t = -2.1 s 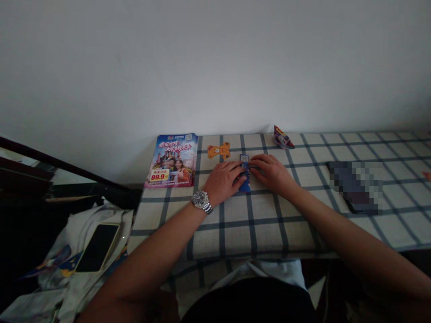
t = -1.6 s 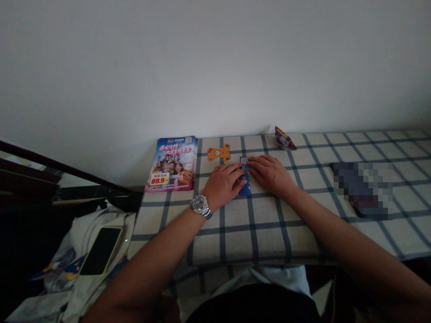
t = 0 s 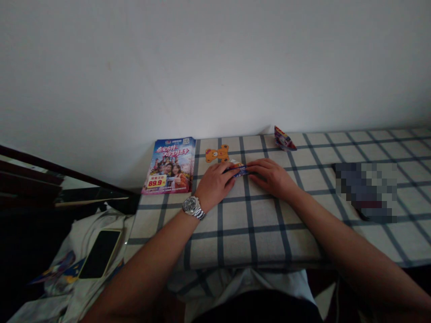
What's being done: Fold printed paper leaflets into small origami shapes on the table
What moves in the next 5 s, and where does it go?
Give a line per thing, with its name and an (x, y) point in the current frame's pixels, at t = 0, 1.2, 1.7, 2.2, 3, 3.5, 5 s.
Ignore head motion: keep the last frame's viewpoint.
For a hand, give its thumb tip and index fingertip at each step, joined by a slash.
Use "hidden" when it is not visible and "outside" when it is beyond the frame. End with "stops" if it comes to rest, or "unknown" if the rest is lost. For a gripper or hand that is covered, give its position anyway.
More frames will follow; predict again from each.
right hand: (251, 177)/(244, 172) (249, 176)/(245, 176) (250, 175)/(245, 171) (248, 183)/(240, 174) (244, 183)/(240, 176) (246, 182)/(240, 177) (246, 185)/(238, 177)

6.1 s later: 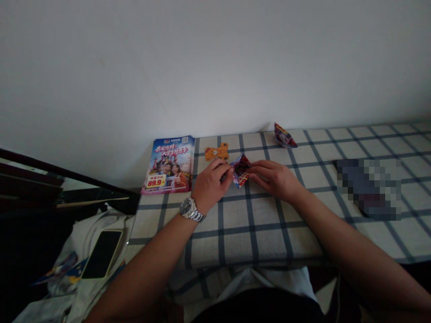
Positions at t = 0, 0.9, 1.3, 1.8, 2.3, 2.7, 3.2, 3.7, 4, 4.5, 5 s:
folded colorful paper leaflet: (241, 170) (242, 174) (243, 176) (244, 177) (245, 179) (243, 180) (243, 180) (243, 181) (244, 181) (246, 182) (249, 186)
left hand: (233, 170)/(234, 171) (231, 173)/(233, 172) (230, 175)/(234, 172) (232, 178)/(238, 172) (234, 177)/(239, 173) (237, 174)/(237, 167) (237, 170)/(236, 166) (238, 170)/(234, 175) (238, 171)/(234, 175) (241, 174)/(238, 177) (244, 179)/(241, 181)
right hand: (251, 178)/(246, 175) (252, 175)/(253, 165) (255, 173)/(250, 169) (257, 174)/(248, 171) (258, 176)/(248, 172) (255, 176)/(247, 172) (252, 177)/(248, 172) (253, 176)/(249, 169) stops

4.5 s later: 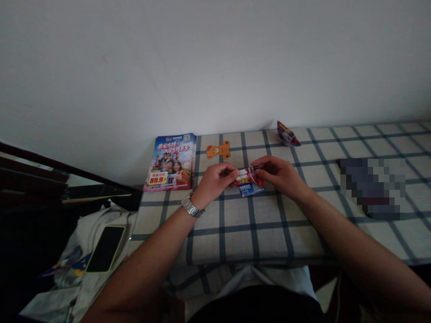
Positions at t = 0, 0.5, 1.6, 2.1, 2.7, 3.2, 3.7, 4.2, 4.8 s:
left hand: (242, 173)/(240, 175) (245, 177)/(242, 179) (241, 171)/(239, 169) (243, 181)/(246, 172) (242, 181)/(246, 172) (244, 183)/(247, 171) (245, 186)/(244, 175) (246, 188)/(245, 176) (247, 189)/(247, 176)
right hand: (255, 173)/(252, 165) (254, 175)/(251, 167) (253, 175)/(250, 163) (254, 169)/(254, 164) (254, 174)/(249, 167) (254, 175)/(247, 171) (252, 178)/(244, 171) (253, 177)/(249, 175) (252, 178)/(253, 180)

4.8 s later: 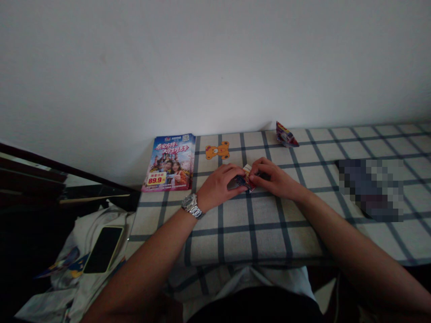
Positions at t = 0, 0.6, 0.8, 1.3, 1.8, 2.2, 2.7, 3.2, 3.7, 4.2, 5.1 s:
left hand: (246, 189)/(246, 177) (247, 190)/(247, 178) (248, 190)/(247, 179) (243, 185)/(246, 179) (242, 185)/(246, 179) (242, 185)/(246, 179) (242, 183)/(245, 180) (242, 182)/(245, 179) (242, 183)/(245, 180) (242, 182)/(245, 180) (246, 187)/(248, 185)

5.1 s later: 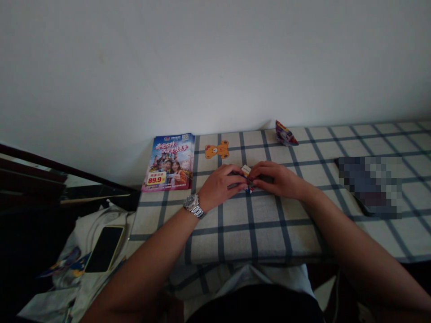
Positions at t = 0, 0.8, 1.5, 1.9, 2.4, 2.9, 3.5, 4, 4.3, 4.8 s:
left hand: (246, 186)/(248, 184) (241, 179)/(244, 177) (240, 180)/(240, 178) (240, 178)/(241, 176) (241, 177)/(242, 176) (239, 176)/(242, 170) (240, 175)/(243, 168) (237, 170)/(237, 167) stops
right hand: (254, 185)/(250, 182) (253, 186)/(249, 181) (254, 180)/(250, 180) (255, 177)/(252, 177) (256, 172)/(253, 171) (257, 168)/(253, 170) (256, 167)/(255, 173) (258, 163)/(253, 170) (254, 174)/(249, 164) (253, 174)/(250, 165)

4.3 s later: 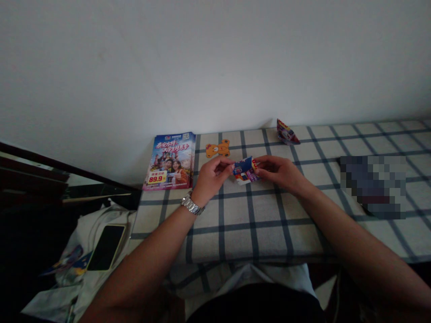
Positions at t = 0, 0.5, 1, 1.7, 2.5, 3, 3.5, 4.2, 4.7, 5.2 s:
left hand: (236, 167)/(235, 166) (235, 168)/(236, 166) (237, 174)/(239, 165) (241, 177)/(240, 170) (240, 175)/(240, 172) stops
right hand: (254, 173)/(250, 162) (254, 173)/(251, 164) (253, 171)/(252, 159) (252, 174)/(249, 170) (245, 179)/(242, 171) (247, 176)/(242, 170) (248, 176)/(240, 168) (247, 177)/(238, 170) (245, 180)/(237, 173) (243, 183)/(239, 176)

